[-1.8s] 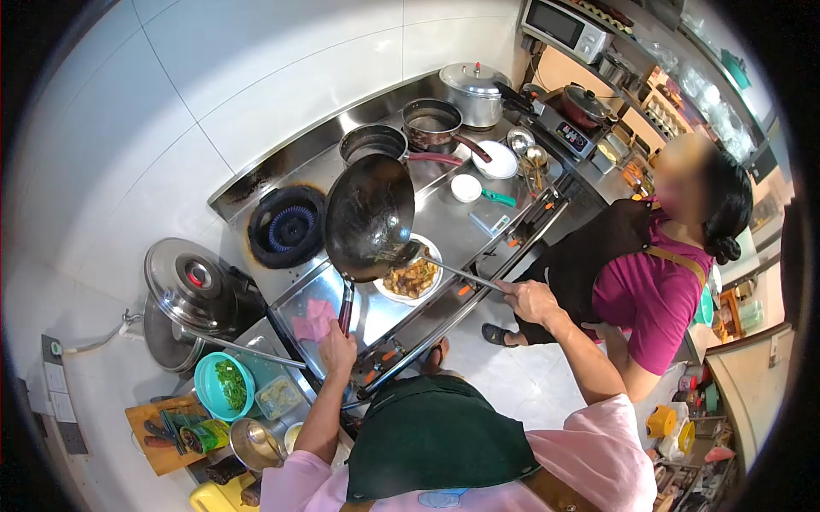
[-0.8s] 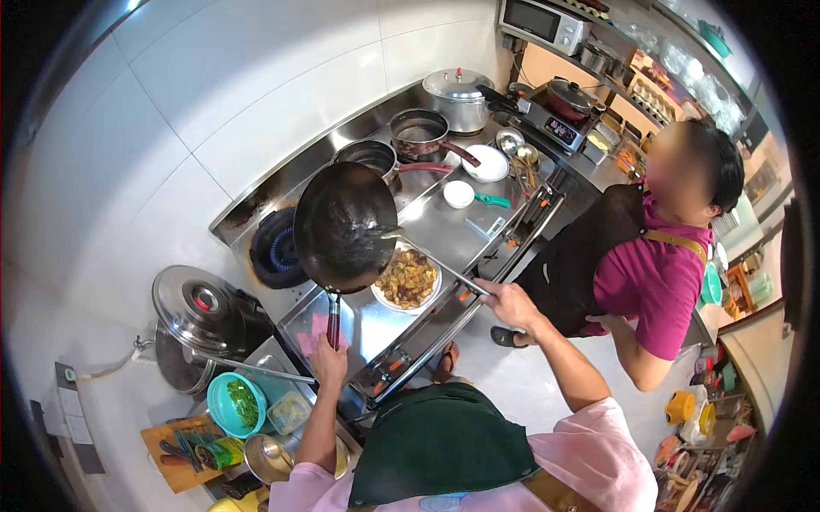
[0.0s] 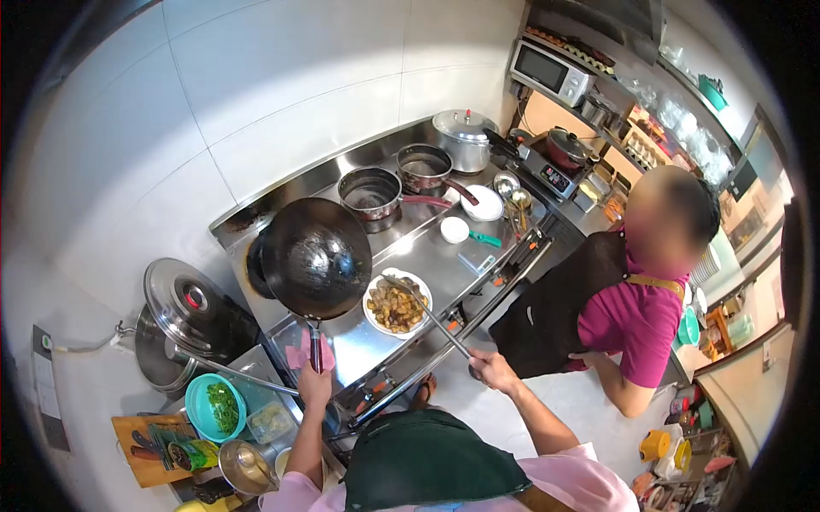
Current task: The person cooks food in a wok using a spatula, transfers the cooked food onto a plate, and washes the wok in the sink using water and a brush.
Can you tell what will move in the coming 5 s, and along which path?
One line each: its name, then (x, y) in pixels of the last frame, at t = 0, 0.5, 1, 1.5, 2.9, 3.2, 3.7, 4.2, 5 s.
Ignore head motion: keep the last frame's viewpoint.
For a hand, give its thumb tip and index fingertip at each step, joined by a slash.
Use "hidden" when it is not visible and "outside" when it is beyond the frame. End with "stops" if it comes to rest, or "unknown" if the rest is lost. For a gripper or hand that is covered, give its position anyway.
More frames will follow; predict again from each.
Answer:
black wok with red handle: (315, 259) (296, 260) (276, 280) (309, 361) outside outside outside outside outside
long metal spatula: (429, 314) (435, 302) (440, 313) (454, 304) outside outside outside outside outside
left hand: (323, 370)/(315, 365) (319, 377)/(313, 375) (331, 406)/(326, 410) (404, 480)/(398, 482) outside outside outside outside outside
right hand: (472, 361)/(468, 349) (474, 365)/(475, 353) (478, 367)/(479, 357) (499, 358)/(496, 343) outside outside outside outside outside

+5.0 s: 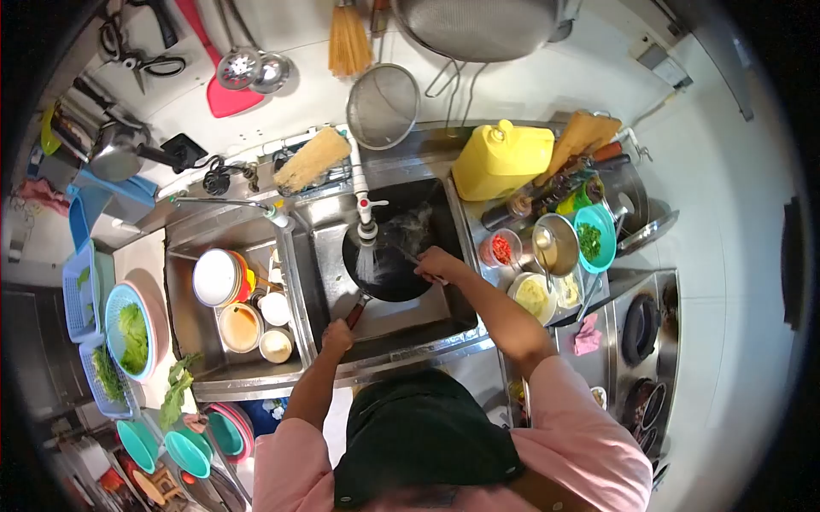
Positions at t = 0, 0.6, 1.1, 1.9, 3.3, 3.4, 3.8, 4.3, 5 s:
long metal spatula: (413, 257) (429, 250) (403, 275) (365, 310) (365, 310) (365, 310) (365, 310) (365, 310) (373, 321)
bamboo wok brush: (347, 35) (347, 35) (347, 35) (347, 35) (347, 35) (347, 35) (343, 7) (442, 216) (396, 298)
left hand: (348, 332)/(343, 329) (363, 335)/(356, 338) (360, 331)/(353, 334) (366, 236)/(376, 232) (356, 346)/(351, 345) (357, 346)/(351, 344) (359, 351)/(355, 347) (360, 348)/(355, 341) (366, 353)/(359, 347)
right hand: (419, 272)/(421, 274) (446, 288)/(448, 287) (395, 333)/(400, 335) (415, 338)/(409, 335) (373, 103)/(369, 102) (339, 83)/(336, 81) outside (427, 175)/(438, 154) (402, 312)/(404, 311)

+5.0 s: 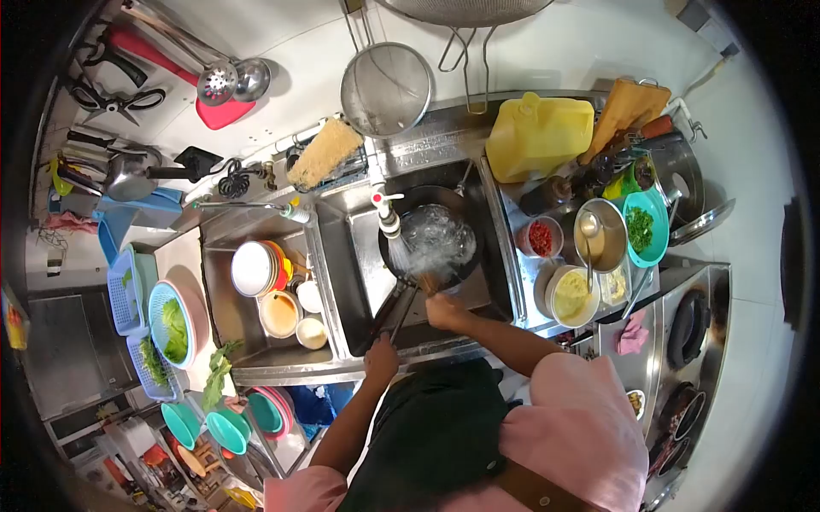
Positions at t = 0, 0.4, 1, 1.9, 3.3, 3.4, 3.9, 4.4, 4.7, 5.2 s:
long metal spatula: (405, 311) (402, 317) (374, 320) (359, 313) (359, 306) (360, 307) (368, 303) stops
bamboo wok brush: (430, 287) (451, 247) (434, 285) (458, 287) (444, 285) (430, 272) (442, 241) (469, 238) (427, 259) (433, 250)
left hand: (393, 346)/(387, 339) (385, 354)/(393, 364) (371, 373)/(374, 385) (357, 372)/(361, 383) (358, 362)/(360, 371) (358, 361)/(360, 370) (360, 360)/(361, 366) stops
right hand: (435, 302)/(438, 300) (454, 262)/(458, 263) (443, 296)/(442, 284) (452, 290)/(449, 272) (448, 289)/(451, 283) (438, 285)/(443, 280) (435, 270)/(441, 267) (466, 256)/(472, 248) (423, 261)/(426, 262) (427, 256)/(431, 244)

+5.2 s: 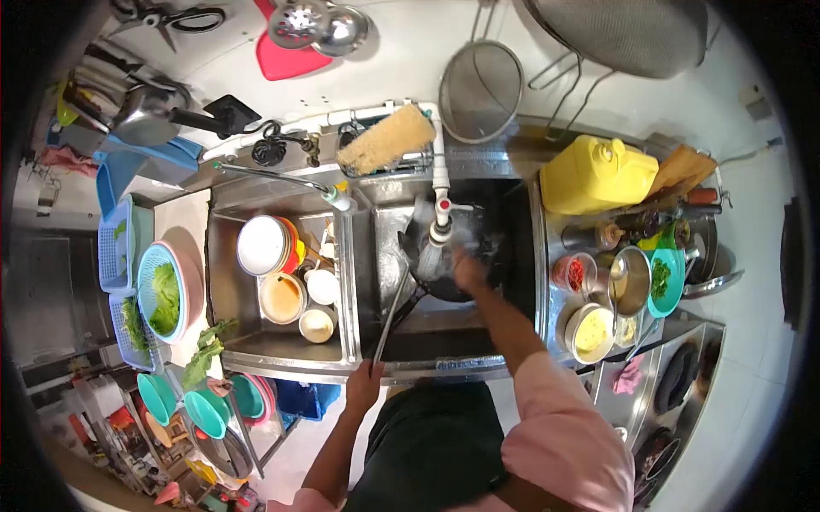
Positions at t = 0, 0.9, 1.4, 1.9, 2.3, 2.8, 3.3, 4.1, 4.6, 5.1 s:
black wok with red handle: (455, 253) (453, 254) (458, 252) (467, 321) (459, 324) (463, 336) (470, 363) (569, 507) (651, 507) (698, 461)
long metal spatula: (393, 305) (414, 305) (435, 314) (431, 383) (419, 411) (406, 416) (415, 429) outside outside (682, 485)
bamboo wok brush: (460, 261) (471, 282) (510, 266) (519, 98) outside outside outside outside outside hidden
left hand: (381, 363)/(374, 371) (394, 334)/(389, 326) (420, 343)/(412, 344) (430, 382)/(431, 386) (414, 414)/(424, 413) (410, 419)/(417, 418) (405, 431)/(413, 429) outside outside (653, 451)/(651, 449)
right hand: (455, 267)/(460, 255) (481, 296)/(487, 295) (522, 275)/(530, 269) (569, 8)/outside unknown

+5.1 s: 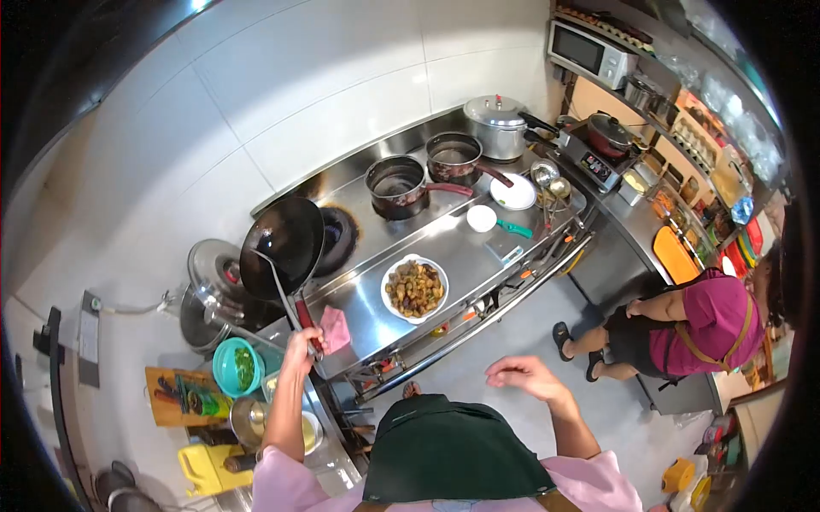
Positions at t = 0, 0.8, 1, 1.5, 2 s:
black wok with red handle: (282, 248) (316, 221) (315, 222) (322, 231) (322, 231)
long metal spatula: (283, 297) (319, 251) (319, 254) (327, 261) (327, 261)
left hand: (319, 330)/(319, 335) (338, 277)/(338, 281) (326, 270)/(335, 281) (325, 364)/(333, 372) (352, 467)/(354, 465)
right hand: (502, 378)/(494, 377) outside outside unknown

